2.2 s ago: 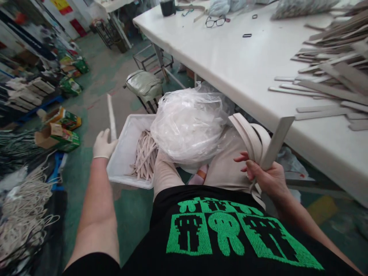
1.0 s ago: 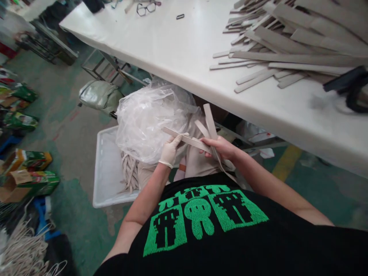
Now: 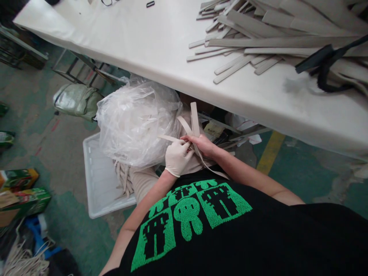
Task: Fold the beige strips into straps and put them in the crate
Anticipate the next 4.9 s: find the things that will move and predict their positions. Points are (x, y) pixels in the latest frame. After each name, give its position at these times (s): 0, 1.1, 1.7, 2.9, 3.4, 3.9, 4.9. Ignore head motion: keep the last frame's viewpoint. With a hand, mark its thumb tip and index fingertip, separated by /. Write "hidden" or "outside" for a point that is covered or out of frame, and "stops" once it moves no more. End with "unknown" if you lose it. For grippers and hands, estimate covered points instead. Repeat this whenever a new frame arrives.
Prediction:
bunch of beige strips: (193, 134) (194, 135) (193, 135) (181, 137) (210, 125) (191, 131) (155, 143)
left hand: (192, 149)/(192, 144) (192, 146)/(194, 146) (185, 146)/(184, 146) (160, 135)/(161, 135) (129, 127)/(129, 127) (143, 160)/(146, 153) (145, 173)/(145, 163)
right hand: (183, 135)/(181, 138) (187, 132)/(183, 133) (184, 134)/(181, 133) (181, 150)/(192, 152) (206, 133)/(212, 142) unknown

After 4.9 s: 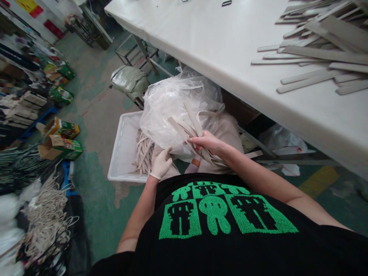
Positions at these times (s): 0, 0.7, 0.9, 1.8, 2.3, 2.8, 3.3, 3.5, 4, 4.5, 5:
bunch of beige strips: (194, 133) (198, 126) (197, 127) (250, 161) (239, 152) (229, 149) (170, 164) (167, 162) (166, 160) (166, 158) (169, 157)
beige strip: hidden hidden hidden (228, 160) (223, 154) (213, 155) (161, 184) (157, 179) (158, 172) (156, 170) (164, 168)
clear plastic sleeve: (178, 153) (189, 151) (191, 149) (185, 128) (186, 129) (188, 132) (19, 215) (122, 181) (134, 172) (135, 171) (150, 167)
left hand: (171, 158)/(173, 150) (191, 158)/(194, 155) (198, 164)/(197, 164) (202, 136)/(203, 141) (215, 145)/(213, 147) (209, 154)/(208, 152) (127, 186)/(124, 180) (139, 179)/(140, 174) (151, 171)/(153, 167) (158, 171)/(161, 166) (163, 168)/(164, 164)
right hand: (188, 141)/(186, 144) (193, 133)/(194, 136) (191, 134)/(191, 137) (243, 173)/(243, 175) (229, 163)/(230, 165) (221, 163)/(223, 164) (171, 182)/(178, 182) (169, 178)/(176, 178) (167, 175)/(174, 174) (168, 172)/(175, 170) (173, 171)/(177, 170)

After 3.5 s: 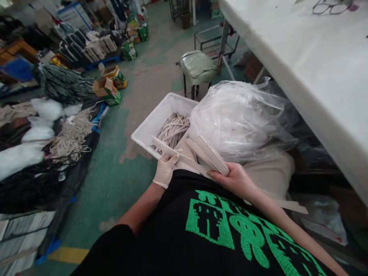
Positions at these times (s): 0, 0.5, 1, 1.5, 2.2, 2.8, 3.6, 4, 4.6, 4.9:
bunch of beige strips: (213, 158) (207, 155) (209, 153) (213, 154) (267, 165) (329, 172) (257, 161) (271, 165) (254, 149) (263, 145)
beige strip: (194, 166) (193, 160) (193, 157) (202, 160) (228, 177) (240, 187) (219, 174) (219, 182) (215, 183) (219, 183)
clear plastic sleeve: (164, 147) (173, 146) (176, 147) (190, 152) (203, 159) (212, 168) (203, 166) (212, 177) (215, 183) (219, 184)
left hand: (179, 155)/(178, 151) (190, 155)/(190, 153) (199, 159)/(199, 156) (203, 160)/(203, 157) (197, 154)/(200, 153) (213, 163)/(216, 162) (247, 203)/(244, 198) (190, 149)/(198, 151) (217, 156)/(218, 155) (224, 166)/(227, 164)
right hand: (208, 172)/(213, 177) (202, 168)/(205, 171) (205, 166)/(208, 169) (212, 169)/(212, 170) (246, 192)/(246, 188) (269, 197)/(265, 196) (240, 178)/(235, 180) (255, 180)/(258, 190) (244, 152)/(232, 148) (250, 145)/(239, 144)

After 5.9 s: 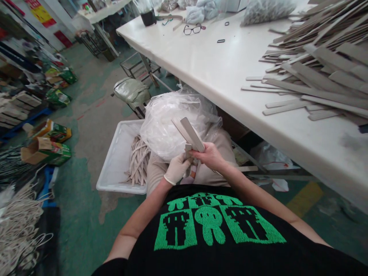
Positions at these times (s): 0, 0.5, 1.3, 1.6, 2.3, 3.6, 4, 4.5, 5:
bunch of beige strips: (195, 140) (217, 128) (225, 141) (234, 146) (235, 152) (224, 141) (217, 148) (217, 144) (234, 146)
beige strip: (189, 161) (187, 172) (78, 129) hidden hidden hidden hidden hidden hidden
clear plastic sleeve: (187, 165) (186, 186) (82, 134) hidden hidden hidden hidden hidden hidden
left hand: (196, 157)/(196, 157) (179, 186)/(182, 187) (99, 145)/(91, 140) (146, 139)/(145, 135) (210, 148)/(208, 151) (219, 157)/(216, 156) (210, 149)/(211, 145) (213, 147)/(212, 146) (187, 125)/(189, 125)
right hand: (188, 153)/(192, 154) (205, 135)/(206, 136) (214, 146)/(215, 149) (224, 152)/(219, 151) (225, 158)/(218, 160) (216, 148)/(209, 146) (219, 160)/(218, 169) (214, 157)/(214, 158) (230, 147)/(225, 154)

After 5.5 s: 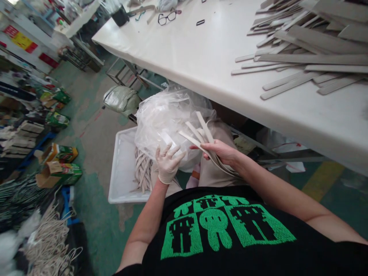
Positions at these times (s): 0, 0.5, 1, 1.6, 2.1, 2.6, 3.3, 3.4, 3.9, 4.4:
bunch of beige strips: (205, 141) (189, 151) (211, 150) (215, 143) (207, 144) (210, 140) (207, 139) (204, 141) (200, 145) (199, 148)
clear plastic sleeve: (168, 140) (168, 156) (185, 152) (200, 137) (190, 137) (199, 142) (197, 151) (192, 154) (183, 159) (182, 156)
left hand: (178, 157)/(185, 154) (171, 162)/(178, 158) (155, 155)/(163, 153) (195, 167)/(198, 164) (185, 160)/(188, 149) (198, 177)/(203, 170) (191, 160)/(183, 145) (196, 161)/(189, 148) (177, 151)/(175, 152) (178, 154)/(178, 152)
right hand: (198, 146)/(194, 146) (184, 159)/(182, 159) (201, 147)/(201, 149) (205, 132)/(206, 132) (197, 133)/(197, 132) (202, 133)/(203, 131) (198, 143)/(200, 147) (197, 145)/(197, 148) (192, 148)/(192, 151) (189, 151)/(191, 154)

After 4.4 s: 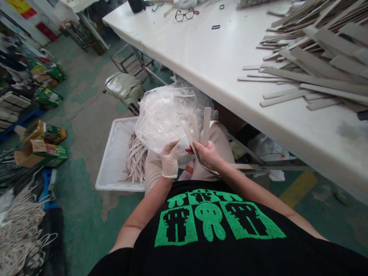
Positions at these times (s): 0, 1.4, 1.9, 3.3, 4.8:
bunch of beige strips: (200, 141) (209, 126) (193, 146) (170, 160) (178, 159)
clear plastic sleeve: (183, 146) (187, 160) (81, 179) (155, 172) (139, 174)
left hand: (180, 143)/(179, 142) (182, 191)/(183, 194) (72, 177)/(76, 171) (164, 169)/(164, 165) (150, 170)/(149, 170)
right hand: (191, 142)/(190, 146) (201, 124)/(200, 131) (184, 149)/(190, 157) (164, 170)/(171, 171) (174, 173)/(175, 170)

